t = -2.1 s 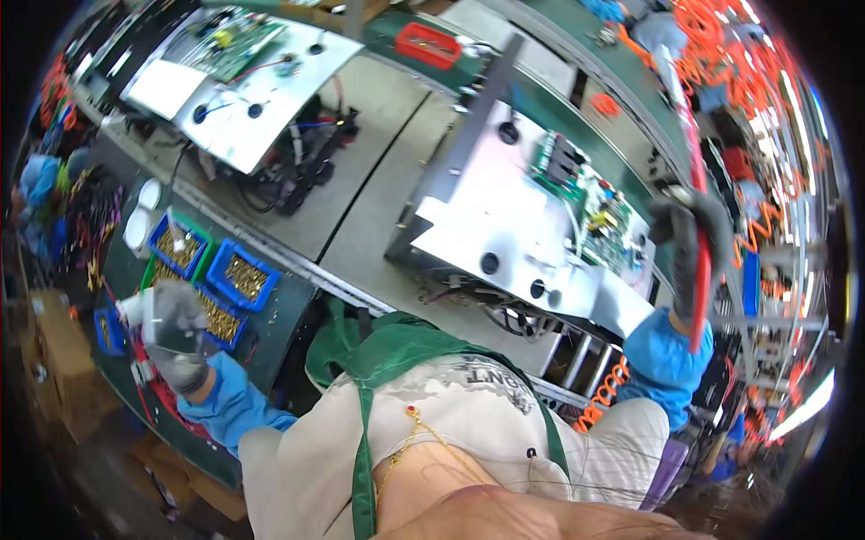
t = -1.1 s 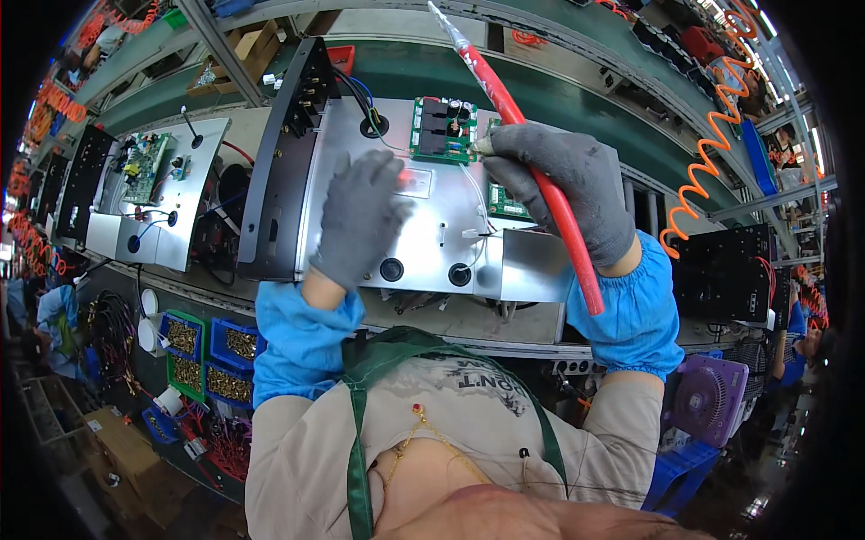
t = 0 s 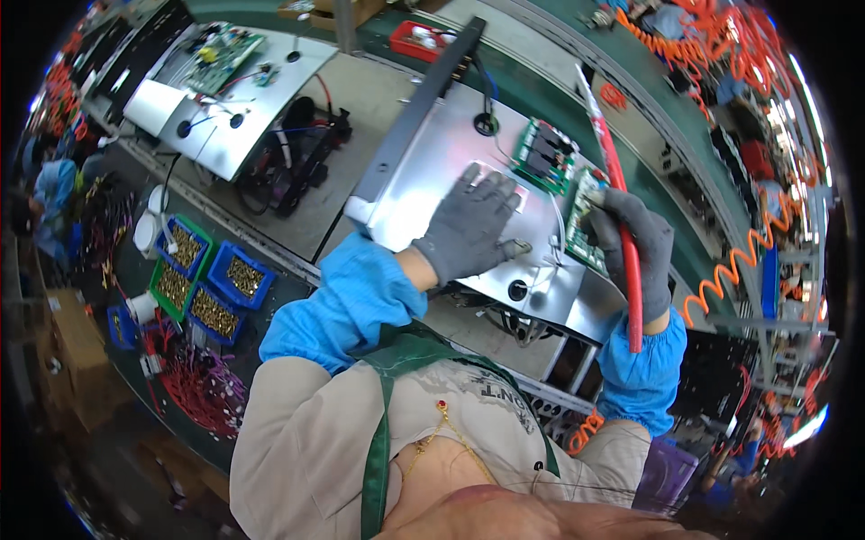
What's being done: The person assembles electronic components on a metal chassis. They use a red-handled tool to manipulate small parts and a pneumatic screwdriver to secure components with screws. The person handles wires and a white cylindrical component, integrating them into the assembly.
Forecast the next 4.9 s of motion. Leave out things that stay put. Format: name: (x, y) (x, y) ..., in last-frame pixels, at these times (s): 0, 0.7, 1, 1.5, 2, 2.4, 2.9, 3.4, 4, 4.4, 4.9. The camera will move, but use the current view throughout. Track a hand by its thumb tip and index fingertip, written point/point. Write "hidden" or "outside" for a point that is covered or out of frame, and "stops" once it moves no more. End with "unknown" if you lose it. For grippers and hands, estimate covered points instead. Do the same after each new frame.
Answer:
red-handled brush: (618, 189) (214, 27) (151, 271) (143, 218) (165, 207) (184, 204) (165, 212) (150, 232) (125, 234) (113, 274) (119, 290)
wire harness with white cylinder and terminal block: (142, 310) (142, 310) (142, 310) (142, 310) (142, 310) (142, 310) (142, 310) (150, 315) (100, 365) (139, 359) (153, 353)
left hand: (521, 247)/(517, 192) (247, 284)/(249, 279) (225, 298)/(230, 294) (204, 301)/(207, 295) (168, 268)/(160, 258) (171, 265)/(160, 256) (184, 315)/(178, 308) (185, 327)/(182, 320) (98, 374)/(91, 370) (157, 352)/(144, 342) (170, 343)/(159, 333)
right hand: (592, 220)/(598, 202) (244, 139)/(252, 29) (162, 282)/(142, 279) (133, 219)/(141, 226) (155, 208)/(162, 218) (180, 195)/(179, 204) (165, 192)/(163, 205) (146, 209)/(149, 223) (125, 213)/(125, 224) (101, 249)/(112, 257) (115, 304)/(124, 303)

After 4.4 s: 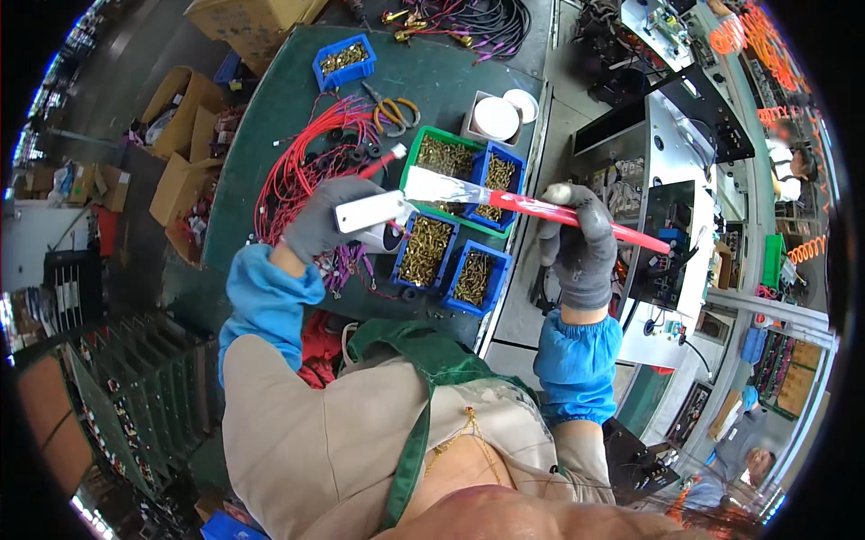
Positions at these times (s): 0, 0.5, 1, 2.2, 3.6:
red-handled brush: (534, 208) (520, 246) (516, 262) (519, 266) (570, 207)
wire harness with white cylinder and terminal block: (374, 216) (387, 233) (391, 232) (381, 236) (378, 231)
left hand: (385, 230)/(392, 200) (401, 243)/(407, 215) (402, 243)/(408, 213) (392, 239)/(400, 221) (390, 238)/(399, 224)
right hand: (586, 210)/(555, 200) (496, 232)/(490, 235) (483, 246)/(488, 251) (486, 251)/(477, 251) (553, 197)/(545, 183)

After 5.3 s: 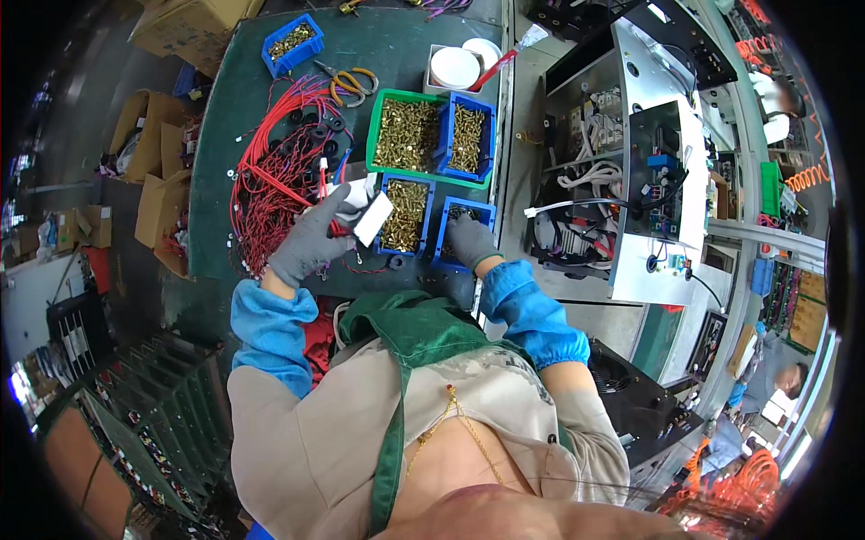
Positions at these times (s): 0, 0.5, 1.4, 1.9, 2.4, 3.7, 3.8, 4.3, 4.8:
wire harness with white cylinder and terminal block: (354, 202) (348, 216) (344, 221) (343, 218) (347, 212) hidden hidden (669, 479) (652, 468)
small brass screws: hidden (461, 222) (470, 239) (500, 275) (505, 283) (571, 518) (568, 514) (564, 520) (639, 481)
left hand: (350, 244)/(348, 187) (335, 259)/(331, 242) (312, 258)/(302, 255) (336, 263)/(331, 256) (336, 223)/(347, 218) unknown
right hand: (454, 226)/(458, 228) (463, 219)/(459, 216) (481, 238)/(472, 237) (509, 273)/(499, 270) (520, 284)/(508, 279) (565, 521)/(572, 522) (563, 520)/(570, 519) (561, 522)/(567, 521) (632, 490)/(630, 482)

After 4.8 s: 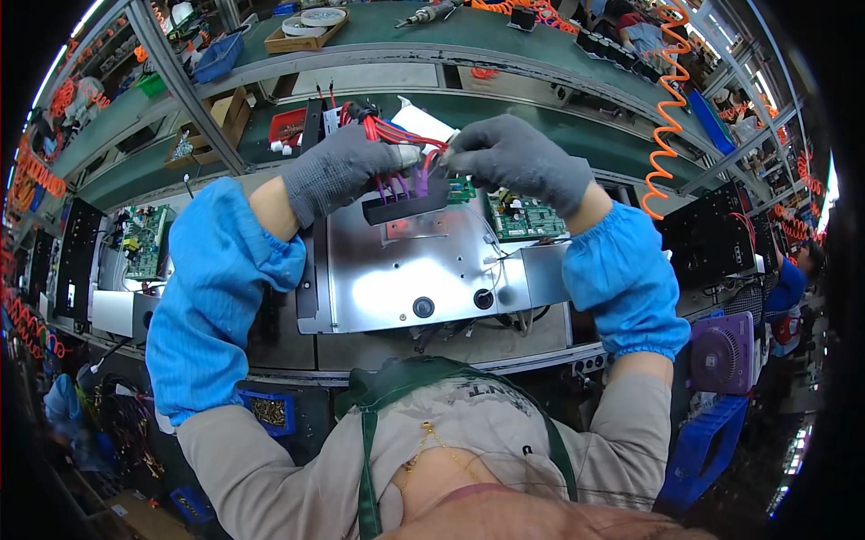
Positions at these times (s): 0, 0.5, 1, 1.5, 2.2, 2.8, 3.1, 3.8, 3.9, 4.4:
small brass screws: (443, 157) hidden hidden hidden hidden (440, 182) (435, 176) stops
left hand: (416, 156)/(422, 154) (421, 159)/(422, 160) (424, 159)/(420, 163) (414, 158)/(416, 158) (428, 157)/(417, 165) (415, 192)/(417, 166) (411, 189)/(415, 163) (416, 174)/(411, 155) (419, 170)/(416, 153) (424, 140)/(422, 160)
right hand: (456, 169)/(456, 167) (444, 198)/(436, 187) (450, 204)/(441, 191) (448, 206)/(436, 189) (478, 243)/(475, 237) (458, 192)/(444, 176) (456, 193)/(443, 167) (485, 264)/(484, 253) (478, 261)/(474, 248) (441, 173)/(437, 158)

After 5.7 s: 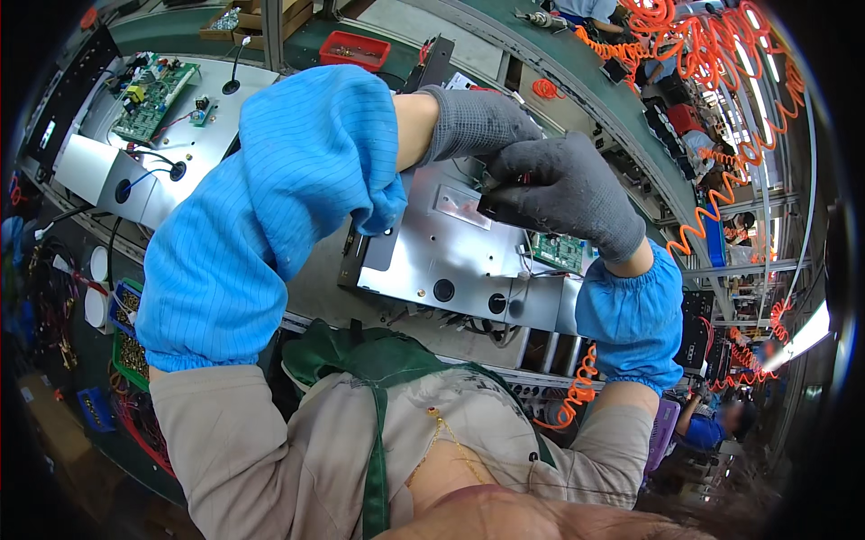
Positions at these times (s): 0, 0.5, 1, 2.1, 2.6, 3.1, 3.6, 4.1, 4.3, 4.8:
wire harness with white cylinder and terminal block: (476, 89) (477, 89) (529, 131) (530, 167) (571, 200) (537, 181) (526, 164) (540, 182) (535, 177) (531, 168)
black pneumatic screwdriver: hidden hidden hidden (510, 407) (585, 424) (632, 291) (609, 231) (645, 214) (671, 195) (642, 190)
left hand: (511, 158)/(529, 161) (512, 162)/(527, 163) (516, 169)/(511, 162) (481, 119)/(459, 128) (522, 153)/(487, 163) (519, 159)/(479, 157) (488, 166)/(476, 151) (496, 170)/(490, 156) (486, 170)/(484, 151) (478, 180)/(481, 161)
right hand: (507, 202)/(503, 187) (508, 199)/(498, 187) (499, 208)/(473, 183) (504, 402)/(506, 406) (598, 431)/(606, 427) (676, 268)/(689, 250) (594, 256)/(587, 176) (597, 236)/(589, 210) (610, 191)/(610, 175) (588, 188)/(583, 164)

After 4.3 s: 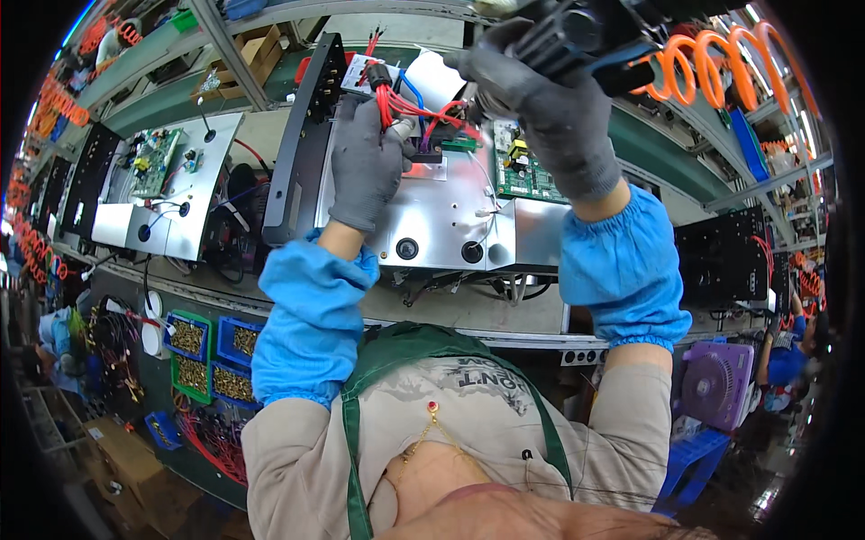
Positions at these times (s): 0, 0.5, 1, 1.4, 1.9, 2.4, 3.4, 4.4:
wire harness with white cylinder and terminal block: (408, 105) (419, 101) (421, 100) (419, 102) (420, 101) (420, 102) (422, 122) (410, 120)
black pneumatic screwdriver: (561, 47) (549, 67) (537, 70) (543, 71) (538, 78) (523, 73) (450, 39) (459, 39)
left hand: (407, 124)/(402, 108) (414, 137)/(410, 119) (416, 141)/(409, 125) (410, 138)/(401, 129) (410, 138)/(402, 131) (409, 133)/(402, 126) (404, 136)/(399, 126) (404, 190)/(380, 145)
right hand: (476, 78)/(470, 63) (480, 92)/(464, 72) (459, 98)/(468, 80) (459, 98)/(469, 78) (456, 102)/(465, 81) (442, 108)/(455, 77) (412, 81)/(421, 51) (411, 91)/(421, 78)

